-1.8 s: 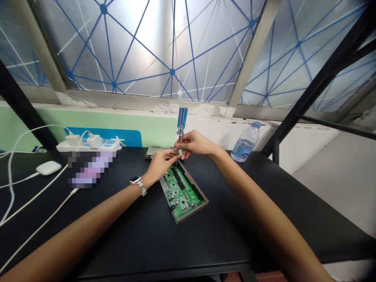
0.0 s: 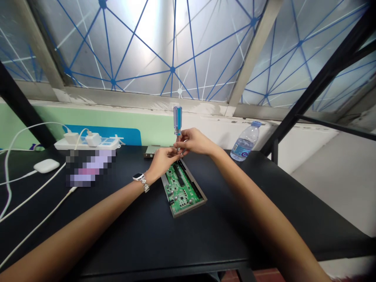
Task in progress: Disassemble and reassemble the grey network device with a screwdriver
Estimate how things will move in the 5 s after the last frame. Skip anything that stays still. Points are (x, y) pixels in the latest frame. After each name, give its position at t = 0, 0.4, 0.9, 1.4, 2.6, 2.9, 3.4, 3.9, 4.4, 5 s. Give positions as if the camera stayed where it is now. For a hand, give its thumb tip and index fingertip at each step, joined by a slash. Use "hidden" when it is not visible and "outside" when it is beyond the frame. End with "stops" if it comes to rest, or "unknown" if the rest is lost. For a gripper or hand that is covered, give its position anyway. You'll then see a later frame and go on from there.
left hand: (183, 155)/(179, 159) (182, 155)/(183, 155) (182, 154)/(183, 157) (185, 154)/(186, 156) (184, 153)/(184, 155) stops

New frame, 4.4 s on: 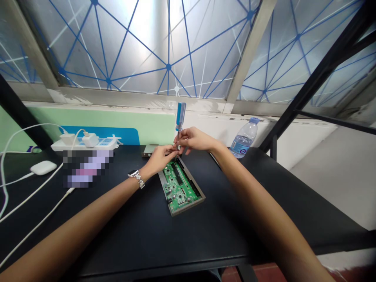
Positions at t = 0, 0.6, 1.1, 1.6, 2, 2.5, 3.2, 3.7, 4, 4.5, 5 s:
blue-handled screwdriver: (179, 129) (178, 130) (179, 129) (186, 127) (204, 152) (203, 154) (204, 155) (203, 156) (211, 153) (203, 155) (202, 155)
small screw: hidden hidden hidden hidden (168, 173) (166, 172) (169, 171) (170, 168) (159, 170) (145, 173) (144, 172)
left hand: (180, 152)/(181, 154) (180, 154)/(179, 154) (178, 153)/(177, 154) (163, 159)/(164, 162) (162, 175)/(164, 174) (164, 174)/(165, 176) (165, 173)/(166, 174) (165, 172)/(168, 173) (153, 161)/(155, 164) (141, 170)/(142, 173) (145, 168)/(147, 169)
right hand: (177, 146)/(176, 145) (176, 144)/(178, 143) (175, 145)/(177, 146) (178, 139)/(181, 142) (185, 163)/(196, 157) (184, 163)/(196, 158) (185, 162)/(199, 158) (186, 158)/(196, 158) (193, 154)/(203, 154) (186, 160)/(196, 158) (186, 160)/(195, 158)

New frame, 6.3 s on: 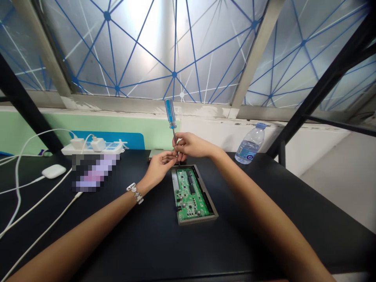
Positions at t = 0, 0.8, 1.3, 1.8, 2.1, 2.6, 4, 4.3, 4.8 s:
blue-handled screwdriver: (173, 130) (181, 137) stops
left hand: (178, 160)/(178, 156) (181, 164)/(180, 162) (180, 165)/(180, 164) (180, 165)/(179, 165) (174, 166)/(180, 163) (173, 166)/(180, 167) (182, 162)/(182, 162) (182, 161)/(181, 162) (185, 160)/(184, 163)
right hand: (176, 151)/(176, 147) (180, 157)/(177, 153) (177, 156)/(177, 154) (175, 136)/(188, 142) (177, 136)/(188, 142) (176, 136)/(185, 142) (178, 152)/(182, 154) (181, 152)/(180, 154) (175, 152)/(176, 154)

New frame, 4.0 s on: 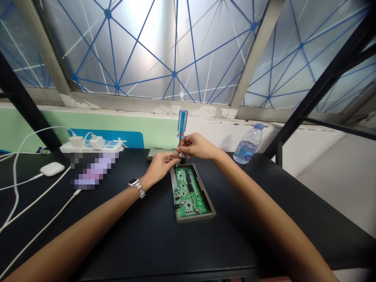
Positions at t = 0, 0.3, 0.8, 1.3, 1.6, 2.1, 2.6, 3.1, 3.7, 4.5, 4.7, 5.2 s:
right hand: (178, 151)/(181, 153) (180, 151)/(179, 153) (174, 151)/(175, 153) (178, 151)/(179, 151) (179, 150)/(177, 148) (174, 148)/(177, 149) (178, 149)/(178, 148) (173, 148)/(177, 150) (177, 149)/(176, 148) (177, 149)/(178, 150) (175, 150)/(174, 149) (176, 149)/(180, 150)

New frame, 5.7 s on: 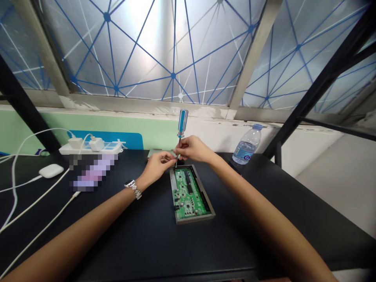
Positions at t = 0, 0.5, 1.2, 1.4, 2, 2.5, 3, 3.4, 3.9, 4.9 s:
blue-handled screwdriver: (180, 136) (195, 145) (203, 161) (205, 161) (206, 162) (213, 160) (209, 160) (209, 160) (212, 158) (206, 179)
left hand: (177, 161)/(175, 161) (165, 180)/(166, 177) (168, 182)/(168, 184) (169, 182)/(169, 183) (169, 176)/(169, 177) (160, 164)/(160, 165) (147, 177)/(148, 179) (150, 177)/(152, 176) (149, 177)/(151, 182) (171, 165)/(177, 165)
right hand: (174, 153)/(177, 154) (186, 150)/(188, 154) (189, 168)/(198, 165) (189, 168)/(199, 165) (193, 165)/(202, 162) (197, 160)/(202, 161) (195, 162)/(200, 162) (195, 163)/(200, 163) (198, 159)/(202, 162) (202, 175)/(204, 176)

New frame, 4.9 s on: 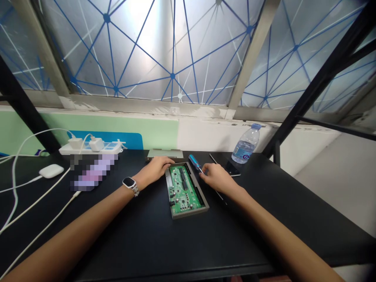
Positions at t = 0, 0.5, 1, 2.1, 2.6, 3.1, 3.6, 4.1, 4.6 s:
green circuit board: (184, 190) (184, 190) (179, 187) (166, 192) (166, 179) (168, 181) (161, 185) (172, 178) (171, 179)
left hand: (171, 164)/(177, 164) (168, 163)/(175, 163) (167, 163)/(172, 163) (165, 153)/(168, 160) (161, 151)/(168, 149) (173, 167)/(179, 164) (175, 168)/(180, 166) (169, 170)/(173, 161) (161, 174)/(165, 159)
right hand: (201, 174)/(203, 175) (186, 176)/(193, 181) (180, 180)/(185, 183) (167, 180)/(173, 185) (170, 168)/(177, 180) (175, 172)/(183, 182) (180, 169)/(183, 178) (190, 174)/(190, 176) (189, 174)/(187, 173)

